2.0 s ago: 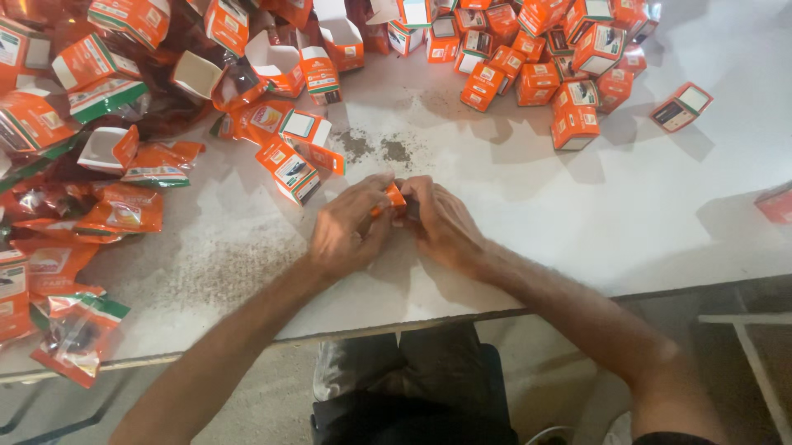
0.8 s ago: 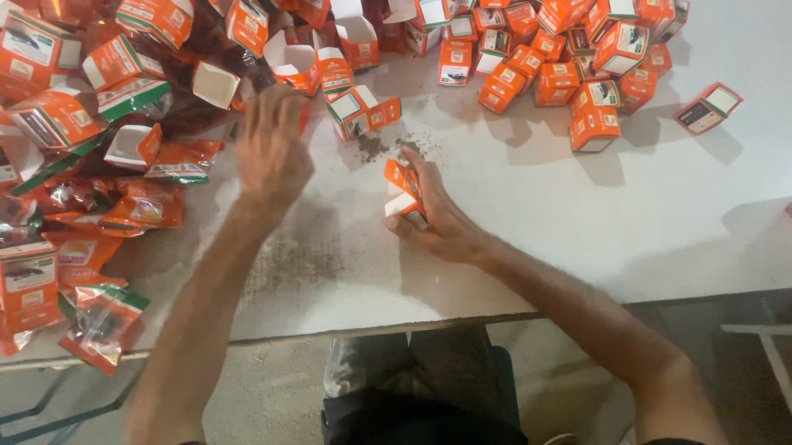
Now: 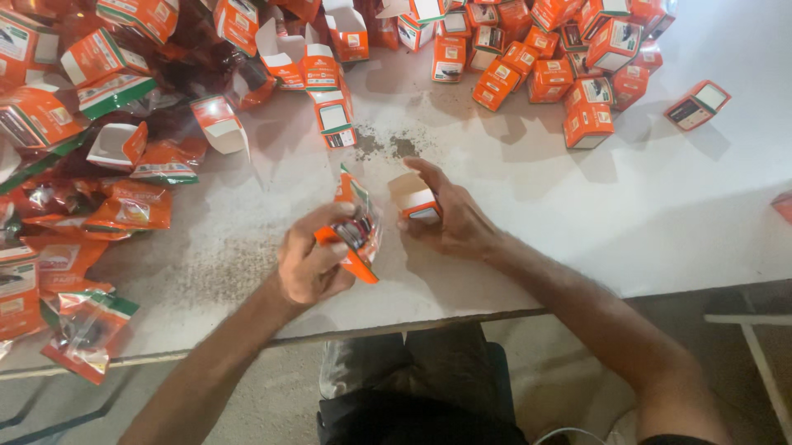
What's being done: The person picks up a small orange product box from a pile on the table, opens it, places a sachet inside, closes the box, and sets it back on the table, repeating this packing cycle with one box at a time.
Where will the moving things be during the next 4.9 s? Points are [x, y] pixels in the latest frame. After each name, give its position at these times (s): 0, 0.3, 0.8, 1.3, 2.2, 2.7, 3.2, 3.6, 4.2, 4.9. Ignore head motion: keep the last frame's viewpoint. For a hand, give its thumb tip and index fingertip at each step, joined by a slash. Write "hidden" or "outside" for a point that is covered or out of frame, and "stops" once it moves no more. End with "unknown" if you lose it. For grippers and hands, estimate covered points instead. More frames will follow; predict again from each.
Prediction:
small orange box: [417, 200] [394, 194] [371, 198] [368, 209] [345, 222] [347, 228] [355, 223] [380, 177] [412, 96] [412, 96]
small orange box: [333, 117] [333, 117] [333, 117] [333, 117] [333, 117] [333, 117] [333, 117] [333, 117] [369, 184] [365, 205]
orange and green sachet: [355, 229] [366, 227] [369, 195] [371, 202] hidden hidden hidden hidden hidden hidden
left hand: [357, 244]/[340, 240] [360, 246]/[347, 247] [371, 223]/[375, 191] [357, 204]/[361, 196] [337, 218]/[338, 208] [342, 221]/[348, 198] [350, 236]/[343, 223] [333, 211]/[323, 181] [253, 120]/[246, 78] [319, 228]/[313, 210]
right hand: [401, 227]/[408, 161] [397, 227]/[392, 171] [385, 222]/[385, 173] [379, 234]/[378, 185] [362, 243]/[346, 204] [363, 249]/[355, 227] [368, 246]/[375, 215] [385, 196]/[389, 151] [360, 207]/[375, 170] [366, 227]/[370, 190]

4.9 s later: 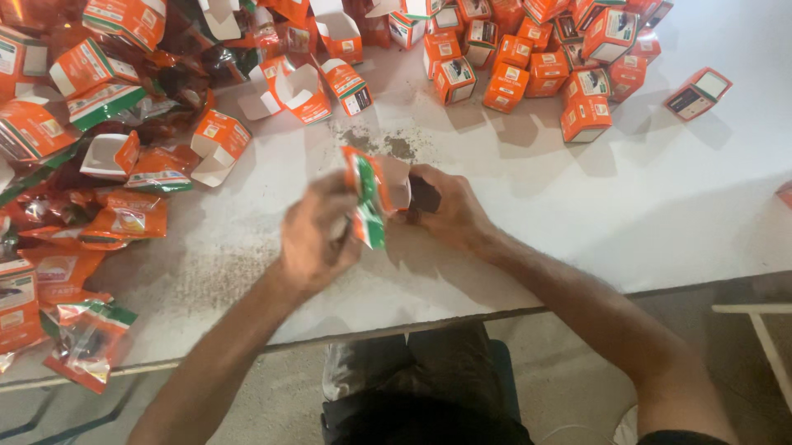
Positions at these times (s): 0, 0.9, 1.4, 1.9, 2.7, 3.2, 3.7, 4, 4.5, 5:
small orange box: [398, 192] [382, 197] [387, 200] [389, 201] [478, 93] stops
small orange box: [346, 87] [346, 87] [346, 87] [346, 87] [345, 90] [423, 153] [405, 174] [399, 180] [392, 202] [398, 203]
orange and green sachet: [365, 198] [381, 192] hidden hidden hidden hidden hidden hidden hidden hidden
orange and green sachet: hidden hidden hidden hidden hidden hidden hidden [252, 125] [351, 184] [398, 199]
left hand: [360, 213]/[356, 194] [391, 187]/[391, 177] [366, 184]/[376, 181] [388, 229]/[391, 197] [366, 124]/[345, 57] [366, 128]/[353, 78] [213, 108]/[207, 65] [252, 144]/[271, 108] [340, 192]/[343, 171] [386, 209]/[386, 190]
right hand: [400, 214]/[403, 176] [393, 220]/[402, 166] [399, 223]/[394, 196] [401, 221]/[415, 182] [443, 160]/[472, 95] [425, 169]/[435, 119] [398, 193]/[413, 136] [395, 202]/[404, 147] [398, 227]/[398, 194] [396, 228]/[386, 180]

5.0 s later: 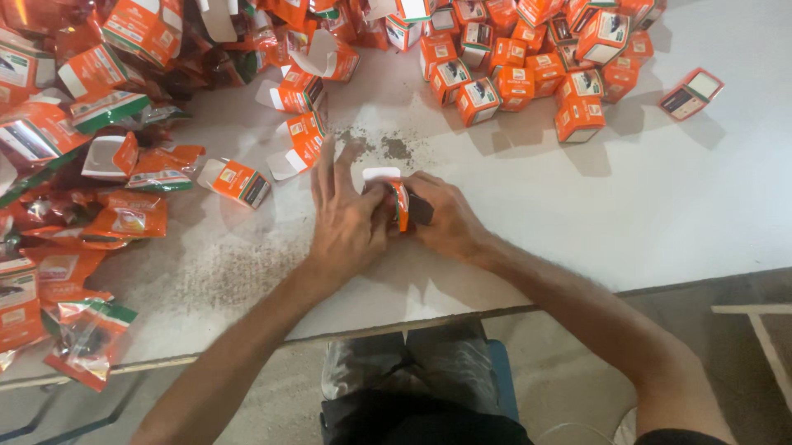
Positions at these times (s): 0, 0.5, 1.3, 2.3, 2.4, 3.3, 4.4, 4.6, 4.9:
small orange box: [396, 204] [385, 203] [384, 205] [381, 209] [380, 213] [383, 211] [449, 58] stops
small orange box: [304, 138] [304, 138] [304, 138] [304, 138] [304, 138] [304, 138] [405, 160] [401, 154] [377, 161]
left hand: [385, 211]/[384, 193] [377, 182]/[359, 158] [392, 206]/[392, 194] [363, 194]/[368, 195] [368, 199]/[370, 198] [383, 249]/[380, 228] unknown
right hand: [394, 229]/[385, 183] [395, 229]/[410, 170] [400, 229]/[404, 181] [401, 234]/[383, 196] [399, 233]/[385, 205] [396, 242]/[392, 182] [399, 181]/[403, 142] [396, 182]/[406, 141] [377, 197]/[375, 154]

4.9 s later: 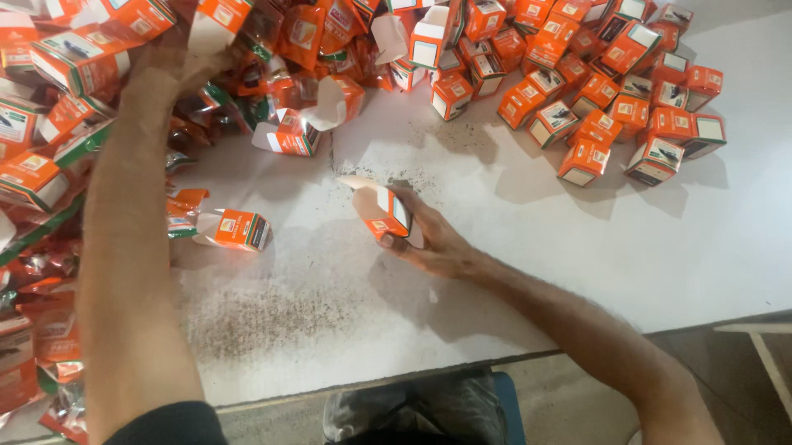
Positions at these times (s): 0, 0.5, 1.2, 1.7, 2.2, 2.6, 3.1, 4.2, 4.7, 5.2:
small orange box: [385, 213] [390, 237] [383, 177] [391, 272] [423, 283] [406, 290] [396, 286] [404, 290] [522, 130] [522, 130]
small orange box: [334, 101] [334, 101] [334, 101] [334, 101] [334, 101] [334, 101] [334, 101] [334, 101] [371, 188] [425, 230]
orange and green sachet: hidden hidden hidden [310, 151] [414, 285] [397, 275] hidden hidden hidden hidden
left hand: [251, 50]/[227, 4] [310, 134]/[300, 75] [302, 206]/[287, 174] [330, 173]/[314, 148] [408, 311]/[419, 288] [395, 282]/[387, 257] [393, 268]/[390, 256] [401, 310]/[395, 294] [384, 224]/[390, 189] [378, 160]/[376, 126]
right hand: [382, 243]/[379, 195] [391, 258]/[397, 215] [377, 194]/[389, 156] [403, 285]/[399, 238] [411, 298]/[409, 263] [407, 304]/[410, 264] [405, 301]/[402, 261] [411, 299]/[413, 257] [408, 261]/[444, 189] [419, 250]/[428, 207]

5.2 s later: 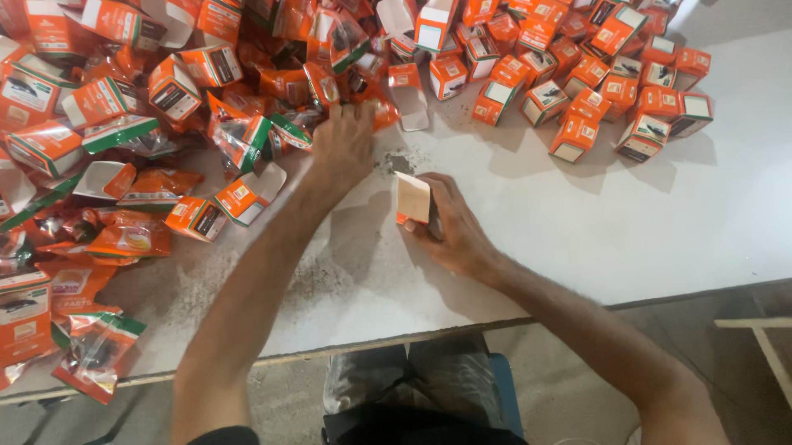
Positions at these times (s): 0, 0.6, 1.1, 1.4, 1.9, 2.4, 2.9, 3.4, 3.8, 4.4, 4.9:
small orange box: [413, 204] [409, 224] [402, 224] [401, 218] [388, 219] [391, 220] [394, 220] [442, 157] [482, 114] stops
small orange box: [407, 91] [407, 91] [407, 91] [407, 91] [407, 91] [407, 91] [407, 91] [407, 91] [403, 66] [460, 158] [418, 194]
orange and green sachet: [350, 109] [368, 240] [401, 224] [398, 215] hidden hidden hidden hidden hidden hidden hidden
orange and green sachet: [377, 114] [377, 114] [377, 114] [377, 114] [377, 114] [377, 114] [377, 114] [377, 114] [385, 118] [393, 123] [372, 159]
left hand: [372, 143]/[370, 110] [367, 239]/[368, 225] [397, 232]/[395, 214] [405, 211]/[395, 199] [394, 209]/[389, 205] [394, 207]/[391, 203] [391, 235]/[394, 218] [390, 216]/[397, 180] [440, 59]/[391, 17] [413, 117]/[406, 98] [367, 176]/[366, 152]
right hand: [407, 222]/[415, 180] [406, 251]/[404, 213] [400, 248]/[397, 210] [404, 244]/[401, 207] [407, 243]/[396, 203] [408, 243]/[406, 223] [412, 241]/[417, 209] [438, 189]/[465, 133] [421, 197]/[446, 139] [439, 179]/[465, 143] [419, 222]/[422, 187]

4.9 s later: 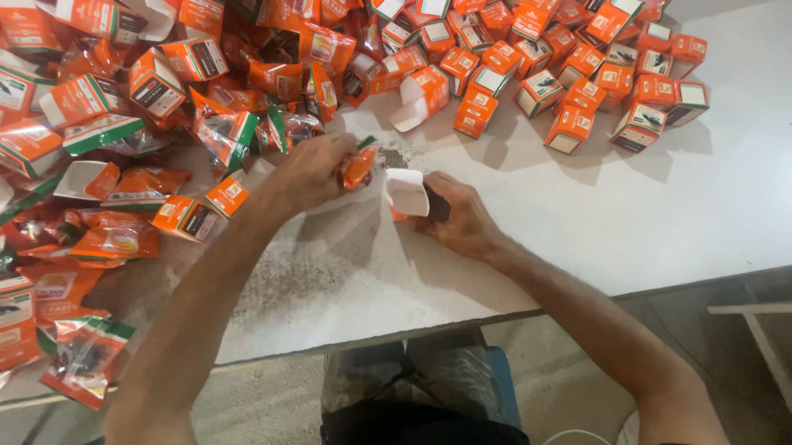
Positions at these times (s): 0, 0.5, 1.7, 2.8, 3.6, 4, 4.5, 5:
small orange box: [407, 200] [400, 218] [387, 211] [393, 210] [445, 134] [509, 66] stops
small orange box: [423, 94] [423, 94] [423, 94] [423, 94] [421, 90] [459, 127] [404, 201] [404, 204]
orange and green sachet: [359, 164] [396, 224] [386, 209] hidden hidden hidden hidden hidden
orange and green sachet: [293, 127] [293, 127] [293, 127] [293, 127] [293, 127] [293, 127] [320, 158] [397, 209]
left hand: [358, 177]/[355, 152] [389, 250]/[397, 217] [377, 212]/[390, 196] [387, 235]/[391, 208] [408, 128]/[400, 107] [435, 169]/[456, 125] [328, 183]/[334, 154] [386, 230]/[398, 201]
right hand: [411, 224]/[414, 188] [406, 241]/[405, 203] [401, 233]/[394, 200] [403, 232]/[417, 194] [437, 158]/[447, 109] [460, 149]/[506, 82] [405, 225]/[401, 177] [403, 232]/[406, 202]

